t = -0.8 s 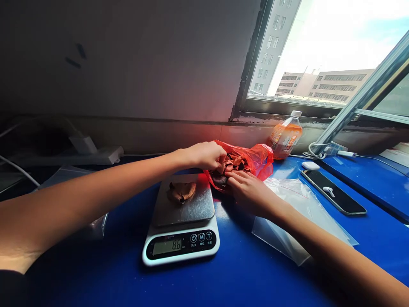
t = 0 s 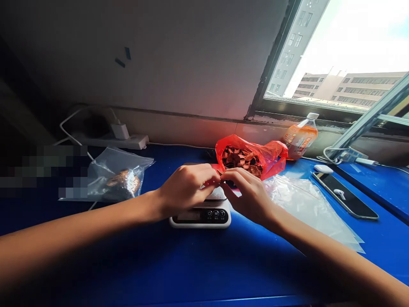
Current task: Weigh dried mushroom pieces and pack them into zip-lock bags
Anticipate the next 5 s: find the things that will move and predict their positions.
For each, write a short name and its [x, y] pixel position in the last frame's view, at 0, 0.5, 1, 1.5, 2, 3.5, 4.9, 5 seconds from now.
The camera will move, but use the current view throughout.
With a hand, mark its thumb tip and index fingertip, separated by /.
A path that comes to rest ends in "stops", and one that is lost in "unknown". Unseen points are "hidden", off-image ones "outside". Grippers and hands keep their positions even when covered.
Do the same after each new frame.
clear zip-lock bag: [307, 209] [307, 209] [292, 209] [291, 211] [168, 202] [136, 195] [138, 188] [137, 188]
light brown dried mushroom pieces: [200, 176] [200, 176] [200, 176] [200, 176] [200, 176] hidden [202, 177] [207, 171]
small dark dried mushroom piece: [225, 174] [213, 188] [213, 188] [213, 188] [213, 188] hidden hidden hidden
left hand: [216, 182]/[217, 189] [171, 175]/[175, 176] [152, 169]/[156, 170] [144, 169]/[147, 170] [110, 131]/[119, 126] [152, 173]/[157, 177] [172, 203]/[167, 153] [173, 202]/[167, 153]
right hand: [226, 181]/[221, 183] [232, 183]/[228, 183] [289, 191]/[285, 187] [290, 188]/[286, 186] [228, 154]/[237, 138] [164, 190]/[161, 166] [193, 176]/[193, 175] [191, 174]/[191, 173]

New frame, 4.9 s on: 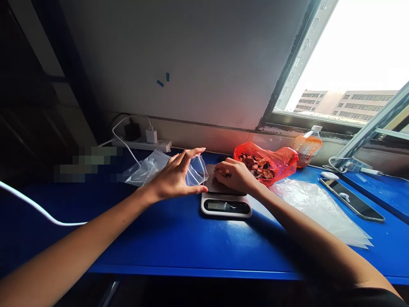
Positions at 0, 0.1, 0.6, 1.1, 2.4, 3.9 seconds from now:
clear zip-lock bag: [189, 173] [188, 173] [177, 180] [178, 176] [184, 172] [182, 177]
light brown dried mushroom pieces: [225, 174] [231, 168] hidden hidden [186, 190] [181, 196]
small dark dried mushroom piece: hidden hidden hidden hidden [190, 154] [190, 190]
left hand: [206, 191]/[206, 150] [206, 190]/[205, 150] [206, 181]/[199, 142] [194, 168]/[186, 133] [175, 140]/[175, 143] [180, 144]/[177, 146]
right hand: [217, 173]/[216, 173] [218, 169]/[217, 170] [182, 163]/[194, 171] [212, 156]/[201, 155] [214, 156]/[210, 144] [185, 148]/[170, 128]

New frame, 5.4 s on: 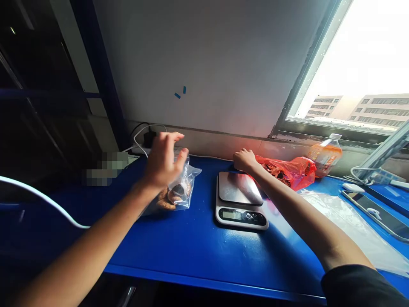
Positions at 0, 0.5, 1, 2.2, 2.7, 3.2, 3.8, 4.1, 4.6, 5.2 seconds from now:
clear zip-lock bag: [171, 186] [167, 203] [170, 203] [173, 152] [179, 169] [174, 172] stops
light brown dried mushroom pieces: [167, 202] [169, 216] [168, 216] [164, 166] hidden hidden hidden hidden hidden hidden
small dark dried mushroom piece: [178, 191] [180, 207] [179, 208] [175, 163] hidden hidden hidden hidden hidden hidden
dark curled dried mushroom piece: hidden hidden hidden hidden hidden [258, 167] [243, 176] stops
left hand: [184, 150]/[183, 138] [197, 170]/[198, 159] [197, 172]/[198, 161] [189, 123]/[187, 123] [199, 163]/[199, 154] [197, 167]/[196, 161] [199, 169]/[198, 162] [200, 171]/[198, 165] [200, 173]/[199, 167] [201, 174]/[200, 168]
right hand: [231, 163]/[235, 161] [234, 162]/[238, 164] [247, 185]/[246, 189] [294, 170]/[286, 163] [270, 169]/[270, 172] [269, 170]/[266, 175] [264, 177]/[262, 182] [274, 177]/[269, 177] [276, 179]/[272, 178] [283, 179]/[274, 177]

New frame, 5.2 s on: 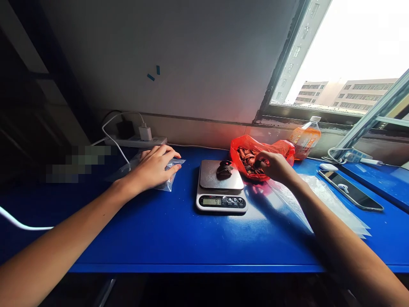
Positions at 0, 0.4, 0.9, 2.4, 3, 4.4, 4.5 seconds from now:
dark dried mushroom slice: hidden hidden [261, 158] [257, 148] [244, 152] hidden hidden
left hand: [179, 165]/[180, 159] [182, 169]/[183, 163] [183, 172]/[183, 166] [182, 170]/[183, 165] [184, 172]/[183, 167] stops
right hand: [264, 165]/[256, 163] [263, 170]/[254, 167] [265, 157]/[264, 157] [261, 148]/[256, 153] [244, 158]/[239, 158] unknown

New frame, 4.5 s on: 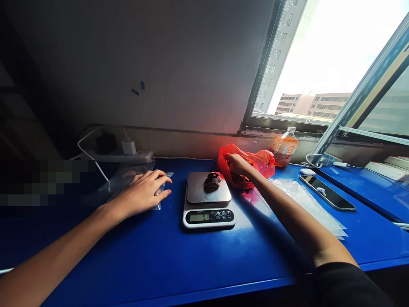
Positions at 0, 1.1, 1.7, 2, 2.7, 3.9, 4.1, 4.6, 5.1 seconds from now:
brown dried mushroom slice: hidden [228, 176] [257, 160] [258, 158] hidden hidden hidden hidden hidden
right hand: [222, 160]/[223, 160] [231, 175]/[236, 180] [258, 155]/[259, 156] [259, 159]/[258, 157] [255, 171]/[248, 170] [256, 156]/[255, 160] [255, 161]/[251, 157] [262, 179]/[254, 176] [259, 173]/[256, 171]

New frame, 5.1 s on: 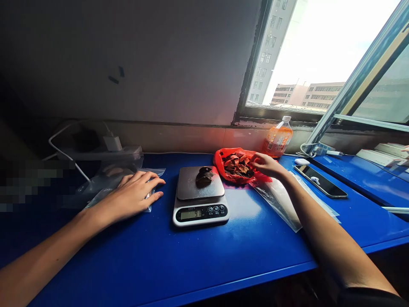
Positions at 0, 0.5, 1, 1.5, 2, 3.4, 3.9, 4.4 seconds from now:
red plastic bag of dried mushrooms: [240, 165] [239, 165] [240, 166] [240, 166] [239, 167] [241, 163] [246, 160] [248, 161]
left hand: [162, 192]/[165, 185] [162, 192]/[165, 185] [162, 192]/[165, 185] [163, 192]/[164, 185] [163, 193]/[165, 184] [204, 179]/[209, 171] [248, 202]/[243, 192] [251, 212]/[244, 200]
right hand: [253, 166]/[250, 164] [251, 161]/[248, 158] [250, 170]/[245, 168] [258, 162]/[254, 162] [251, 158]/[249, 157] [243, 179]/[236, 177] [255, 158]/[253, 159] [249, 168]/[243, 169]

